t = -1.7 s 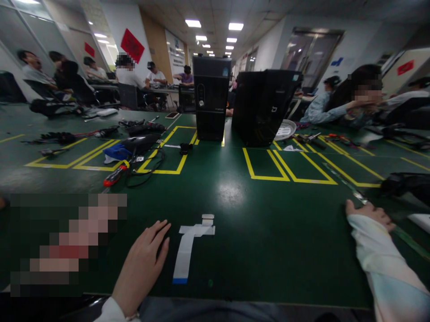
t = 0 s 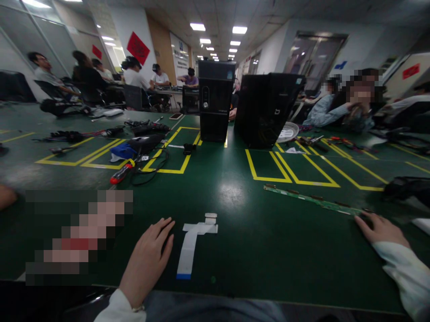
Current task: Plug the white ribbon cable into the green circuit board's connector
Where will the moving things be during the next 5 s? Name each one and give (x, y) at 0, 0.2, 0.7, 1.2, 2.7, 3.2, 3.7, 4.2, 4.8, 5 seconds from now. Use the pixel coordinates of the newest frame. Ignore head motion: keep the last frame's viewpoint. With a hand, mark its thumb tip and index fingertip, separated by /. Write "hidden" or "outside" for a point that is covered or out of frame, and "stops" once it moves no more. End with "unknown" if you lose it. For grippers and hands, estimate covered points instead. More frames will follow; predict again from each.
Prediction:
white ribbon cable: (192, 239) (192, 239) (192, 239) (192, 239) (217, 223) (219, 220) stops
long green circuit board: (322, 203) (311, 200) (241, 194) (210, 195) (213, 195) stops
left hand: (173, 237)/(175, 222) (173, 238)/(174, 222) (173, 238)/(174, 222) (173, 237)/(174, 222) (234, 241)/(233, 220) (238, 237)/(235, 216) stops
right hand: (356, 217)/(360, 214) (340, 214)/(344, 209) (275, 205)/(276, 195) (244, 211)/(247, 198) (241, 220)/(235, 205) stops

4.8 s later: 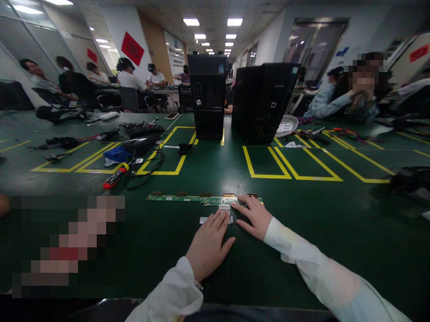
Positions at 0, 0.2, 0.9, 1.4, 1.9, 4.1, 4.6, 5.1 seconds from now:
white ribbon cable: (216, 221) (216, 221) (216, 221) (217, 223) (210, 230) (348, 200) (355, 211) (315, 210)
long green circuit board: (205, 199) (205, 200) (203, 200) (204, 200) (203, 202) (365, 199) stops
left hand: (234, 238)/(232, 217) (234, 237)/(232, 216) (232, 233)/(232, 213) (228, 226)/(228, 204) (187, 244)/(191, 222) (189, 236)/(194, 219) stops
right hand: (238, 220)/(232, 205) (238, 221)/(232, 205) (239, 221)/(232, 205) (239, 221)/(232, 204) (232, 227)/(223, 211) (371, 216)/(379, 212) (368, 216)/(371, 215) unknown

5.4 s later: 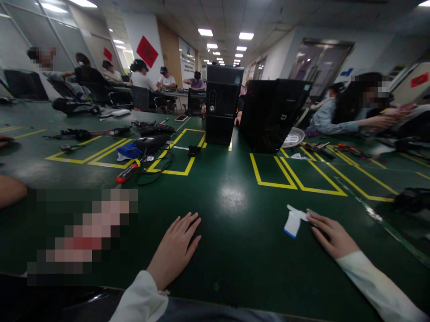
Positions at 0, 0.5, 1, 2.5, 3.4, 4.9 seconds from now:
white ribbon cable: (294, 219) (204, 228) (205, 229) (206, 230) (206, 230) (212, 227)
long green circuit board: (372, 212) (372, 212) (372, 212) (334, 219) (237, 204) (219, 203)
left hand: (198, 236)/(202, 219) (193, 230)/(198, 220) (203, 245)/(214, 233) (203, 245)/(214, 233) (203, 245)/(213, 234) (225, 246)/(232, 230)
right hand: (314, 230)/(306, 219) (226, 232)/(217, 222) (254, 212)/(249, 199) (353, 228)/(351, 220) (252, 217)/(252, 204) (246, 224)/(240, 209)

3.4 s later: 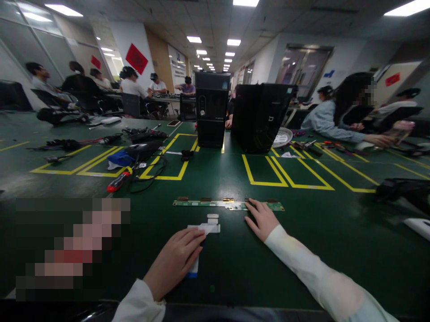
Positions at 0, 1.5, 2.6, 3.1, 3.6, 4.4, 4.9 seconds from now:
white ribbon cable: (201, 233) (207, 230) (218, 227) stops
long green circuit board: (228, 205) (210, 205) stops
left hand: (199, 248)/(208, 237) (220, 247)/(226, 231) (234, 240)/(234, 223) (232, 240)/(234, 225) (232, 237)/(234, 223) (231, 235)/(234, 220) (232, 241)/(234, 218)
right hand: (246, 216)/(246, 204) (240, 224)/(234, 210) stops

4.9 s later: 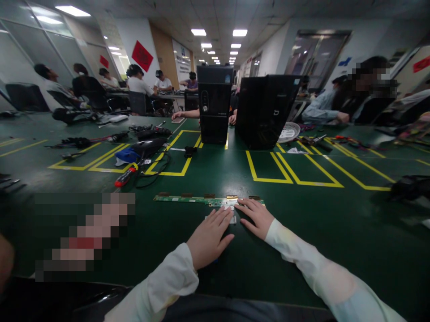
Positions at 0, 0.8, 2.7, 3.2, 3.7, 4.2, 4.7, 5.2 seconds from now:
white ribbon cable: (220, 222) (214, 230) (347, 205) (346, 204) (349, 213) (329, 212) (241, 218) (195, 227)
long green circuit board: (209, 200) (209, 202) (368, 203) stops
left hand: (232, 236)/(235, 214) (188, 238)/(194, 222) (189, 238)/(193, 221) (189, 238)/(193, 222) (188, 238)/(193, 222) (189, 238)/(193, 221) (188, 238)/(193, 222) (194, 249)/(205, 232)
right hand: (242, 219)/(235, 206) (234, 231)/(226, 213) (361, 219)/(369, 219) (357, 218)/(374, 217) (364, 216)/(376, 220) (340, 220)/(340, 212) (259, 221)/(249, 211) (214, 238)/(204, 224)

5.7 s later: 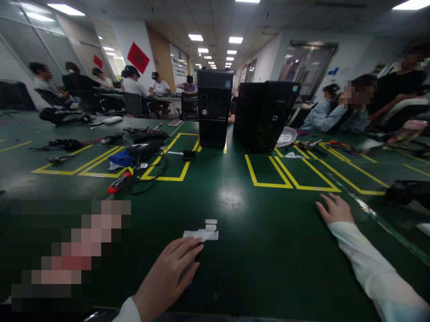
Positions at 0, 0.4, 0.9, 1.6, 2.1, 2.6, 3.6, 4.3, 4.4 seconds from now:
white ribbon cable: (198, 237) (198, 237) (198, 237) (198, 237) (198, 237) (198, 237) (222, 235) stops
long green circuit board: (363, 206) (366, 207) (334, 206) (261, 202) (220, 205) (218, 205) (210, 211) stops
left hand: (194, 263)/(205, 247) (193, 260)/(205, 245) (194, 260)/(205, 245) (194, 260)/(205, 245) (195, 259)/(206, 243) (193, 258)/(207, 245) (238, 253)/(239, 233) (239, 250)/(238, 229) (239, 251)/(238, 229)
right hand: (318, 202)/(322, 196) (351, 208)/(365, 211) (332, 212)/(329, 207) (267, 224)/(261, 209) (226, 230)/(222, 211) (247, 218)/(240, 206) (242, 233)/(236, 215) stops

